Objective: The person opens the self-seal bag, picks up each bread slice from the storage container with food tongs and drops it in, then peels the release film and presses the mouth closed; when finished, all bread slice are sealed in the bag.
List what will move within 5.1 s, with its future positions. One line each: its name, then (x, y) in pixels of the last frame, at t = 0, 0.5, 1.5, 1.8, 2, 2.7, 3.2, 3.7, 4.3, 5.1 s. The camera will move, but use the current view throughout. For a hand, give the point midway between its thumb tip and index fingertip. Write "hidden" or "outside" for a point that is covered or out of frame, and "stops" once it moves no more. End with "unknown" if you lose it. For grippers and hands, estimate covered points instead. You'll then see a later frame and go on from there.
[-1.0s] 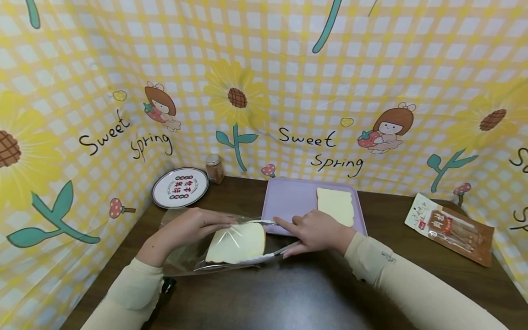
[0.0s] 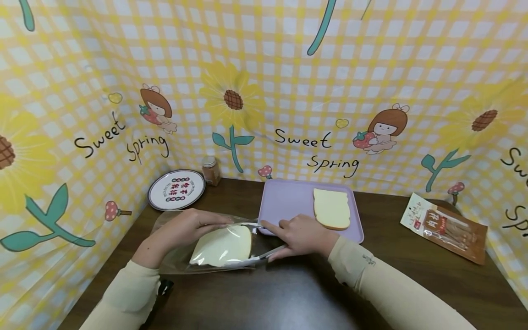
white-tipped metal food tongs: (265, 244) (259, 244) (251, 244) (248, 243) (247, 244) (242, 245) (239, 249) (241, 247) (243, 247) (247, 243)
white bread slice: (223, 247) (218, 246) (211, 243) (208, 243) (207, 243) (205, 243) (203, 248) (206, 247) (207, 247) (209, 251)
right hand: (257, 239) (252, 239) (247, 238) (243, 238) (241, 238) (243, 240) (241, 244) (241, 241) (244, 240) (247, 240)

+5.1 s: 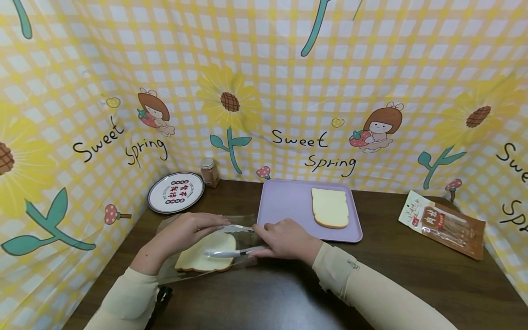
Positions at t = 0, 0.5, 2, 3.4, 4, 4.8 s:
white-tipped metal food tongs: (246, 243) (251, 241) (299, 209) (334, 212) (337, 223) (339, 226)
right hand: (246, 241) (251, 240) (300, 215) (328, 221) (332, 225) (333, 227)

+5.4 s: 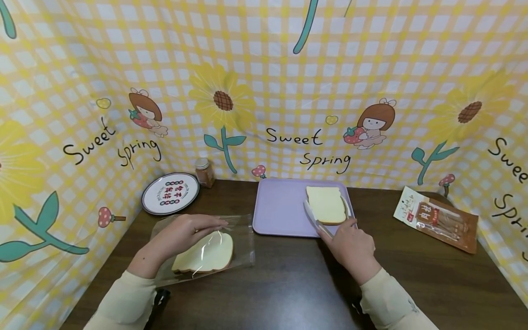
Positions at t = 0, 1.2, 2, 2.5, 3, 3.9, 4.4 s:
white-tipped metal food tongs: (334, 224) (335, 216) (334, 214) (333, 211) (329, 210) (323, 223) (321, 237)
white bread slice: (326, 205) (321, 199) (317, 196) (314, 195) (309, 192) (295, 205) (291, 224)
right hand: (327, 224) (328, 217) (327, 213) (325, 211) (323, 209) (317, 222) (317, 236)

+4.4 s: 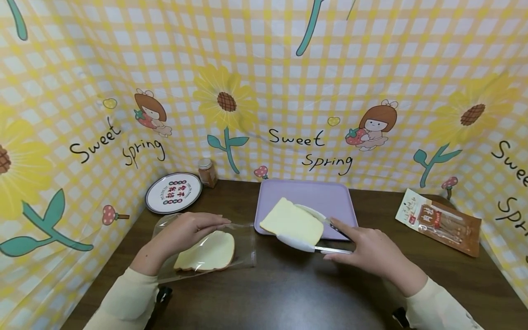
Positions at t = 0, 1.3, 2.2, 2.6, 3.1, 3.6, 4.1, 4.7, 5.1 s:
white-tipped metal food tongs: (323, 237) (304, 250) (297, 255) (304, 255) (303, 254) (296, 255) (293, 254) (286, 253) (283, 251)
white bread slice: (292, 224) (273, 248) (266, 252) (271, 252) (270, 251) (264, 252) (262, 251) (255, 251) (252, 248)
left hand: (216, 225) (215, 228) (214, 233) stops
right hand: (319, 237) (299, 247) (293, 250) (299, 250) (299, 250) (292, 250) (288, 250) (282, 249) (279, 247)

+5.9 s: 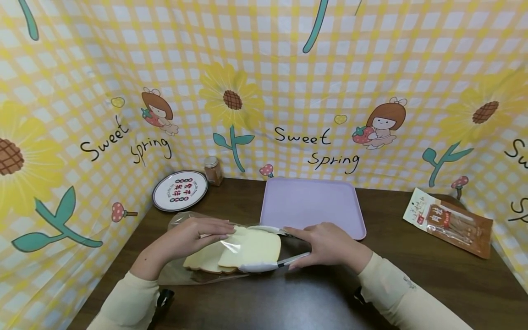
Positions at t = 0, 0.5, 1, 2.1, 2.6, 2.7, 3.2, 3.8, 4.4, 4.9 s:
white-tipped metal food tongs: (281, 251) (278, 249) (276, 247) (270, 249) (264, 249) (263, 249) (258, 251) (254, 250) stops
white bread slice: (251, 248) (247, 247) (245, 246) (239, 249) (233, 249) (232, 249) (227, 251) (222, 253) (221, 250) (223, 246)
right hand: (278, 247) (274, 245) (272, 243) (266, 243) (260, 244) (259, 243) (254, 245) (249, 244) stops

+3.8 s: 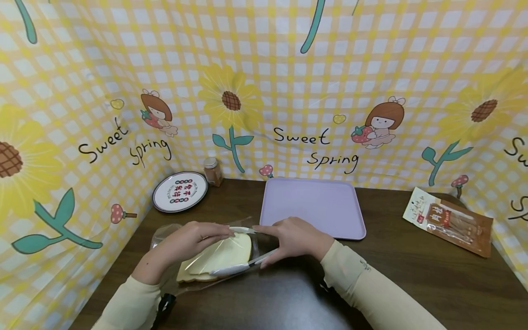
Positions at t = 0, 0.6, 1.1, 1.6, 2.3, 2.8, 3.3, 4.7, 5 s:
white-tipped metal food tongs: (253, 250) (251, 249) (250, 247) (248, 253) (245, 251) (241, 253) (242, 252) (247, 247) (250, 246)

